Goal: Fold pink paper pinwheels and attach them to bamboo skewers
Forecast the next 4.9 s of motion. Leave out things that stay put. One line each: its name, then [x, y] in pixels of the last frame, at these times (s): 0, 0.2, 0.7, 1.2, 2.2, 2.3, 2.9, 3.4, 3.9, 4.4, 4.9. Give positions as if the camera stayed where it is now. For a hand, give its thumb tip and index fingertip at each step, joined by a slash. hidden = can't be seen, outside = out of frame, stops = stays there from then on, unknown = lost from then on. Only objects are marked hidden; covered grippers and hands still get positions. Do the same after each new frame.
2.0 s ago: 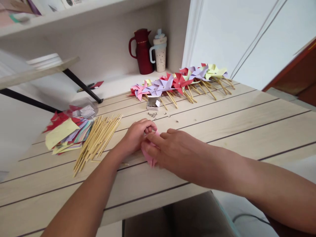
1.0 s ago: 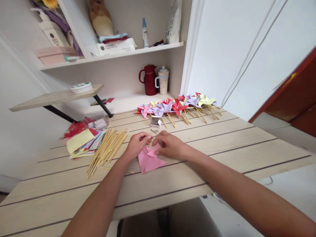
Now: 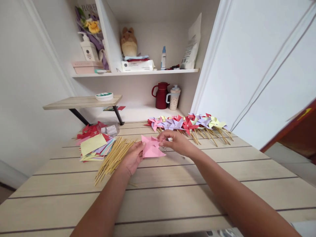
pink paper pinwheel: [152, 147] [148, 146] [145, 147] [152, 156] [157, 155] [156, 155] [157, 157] [154, 157] [154, 157] [154, 156] [154, 155]
left hand: [148, 142]/[149, 142] [146, 144]/[145, 143] [141, 145]/[140, 144] [150, 150]/[149, 150] [153, 151]/[154, 152] [150, 148]/[155, 152] [155, 154]/[156, 156] [154, 153]/[152, 155] [155, 152]/[152, 155] [152, 151]/[150, 154] [154, 151]/[153, 152]
right hand: [160, 144]/[161, 144] [154, 142]/[155, 142] [163, 132]/[159, 131] [158, 150]/[158, 152] [156, 152]/[163, 152] [156, 151]/[163, 152] [156, 153]/[164, 153] [155, 154]/[161, 155] [154, 152]/[161, 156] [154, 145]/[157, 155] [153, 157]/[155, 156]

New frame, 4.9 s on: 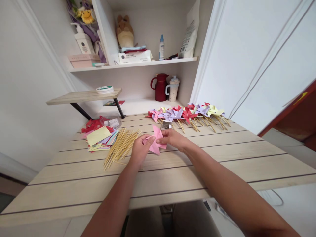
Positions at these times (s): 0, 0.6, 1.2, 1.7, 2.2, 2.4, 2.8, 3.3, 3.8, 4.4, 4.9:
pink paper pinwheel: [156, 141] [156, 139] [146, 133] [148, 133] [148, 134] [149, 135] [150, 137] [150, 138] [153, 139] [155, 144] [156, 148]
left hand: [156, 138]/[155, 139] [158, 140]/[156, 138] [146, 133]/[144, 131] [148, 133]/[147, 133] [149, 134]/[148, 132] [150, 135]/[148, 133] [150, 135]/[148, 133] [152, 135]/[151, 133] [147, 133]/[149, 132] [153, 140]/[154, 148] [159, 143]/[157, 144]
right hand: [156, 142]/[157, 143] [157, 141]/[158, 142] [160, 133]/[159, 123] [155, 135]/[158, 136] [154, 134]/[157, 135] [154, 134]/[157, 136] [153, 135]/[157, 136] [153, 135]/[158, 137] [155, 136]/[161, 137] [158, 139]/[162, 141] [159, 142]/[162, 143]

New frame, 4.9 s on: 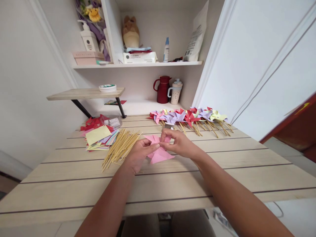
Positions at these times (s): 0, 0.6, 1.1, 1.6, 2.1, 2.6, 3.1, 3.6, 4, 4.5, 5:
pink paper pinwheel: [159, 150] [156, 139] [156, 140] [154, 140] [156, 141] [145, 135] [139, 137] [139, 135] [151, 139] [156, 137] [154, 139]
left hand: [162, 145]/[160, 146] [158, 139]/[156, 137] [157, 138]/[155, 138] [156, 137]/[154, 138] [158, 138]/[156, 136] [147, 133]/[145, 135] [142, 132]/[139, 134] [140, 132]/[138, 135] [154, 137]/[151, 138] [154, 136]/[154, 140] [155, 138]/[154, 140]
right hand: [161, 144]/[165, 145] [157, 137]/[160, 138] [156, 139]/[159, 142] [156, 140]/[159, 141] [157, 136]/[159, 142] [153, 141]/[150, 141] [147, 161]/[141, 157] [156, 135]/[152, 129] [154, 136]/[154, 139] [158, 134]/[167, 140] [157, 137]/[165, 140]

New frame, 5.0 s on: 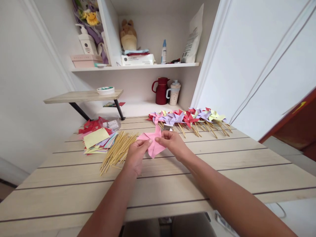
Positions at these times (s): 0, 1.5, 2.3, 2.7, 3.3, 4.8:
pink paper pinwheel: [153, 142] [143, 138] [144, 138] [145, 137] [147, 136] [151, 137]
left hand: [153, 140]/[153, 142] [143, 135]/[144, 135] [145, 136]/[146, 137] [148, 136]/[147, 135] [149, 136]/[149, 134] [153, 139]/[152, 140]
right hand: [155, 139]/[164, 142] [150, 142]/[150, 143] [150, 144]/[149, 145] [152, 139]/[153, 142] [152, 138]/[154, 142] [153, 139]/[153, 128]

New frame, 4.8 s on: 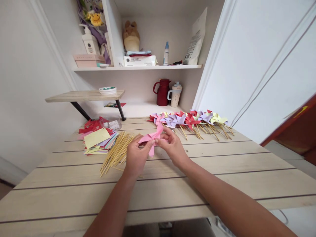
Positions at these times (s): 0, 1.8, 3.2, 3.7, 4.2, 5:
pink paper pinwheel: [153, 138] [154, 139] [167, 154] [160, 148] [154, 157] [162, 137]
left hand: [155, 140]/[154, 141] [155, 142]/[154, 140] [161, 154]/[163, 157] [149, 132]/[146, 130] [159, 150]/[158, 153] [165, 137]/[163, 139]
right hand: [155, 140]/[155, 129] [155, 141]/[156, 145] [192, 115]/[191, 112] [118, 158]/[115, 161] [142, 143]/[140, 144] [189, 148]/[187, 148]

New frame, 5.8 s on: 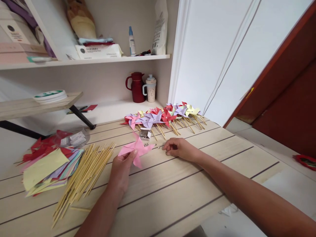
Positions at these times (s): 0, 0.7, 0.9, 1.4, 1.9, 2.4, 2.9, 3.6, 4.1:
small metal pin: [162, 149] [166, 152] [166, 153] [166, 154] [166, 154] [156, 144] [147, 145] [141, 153] [141, 153]
right hand: [167, 154]/[165, 151] [168, 154]/[168, 154] [168, 153]/[168, 154] [168, 155]/[167, 155] [168, 155]/[168, 157] [153, 143]/[157, 145] [143, 145]/[146, 147] [140, 153]/[143, 155] [140, 152]/[142, 155]

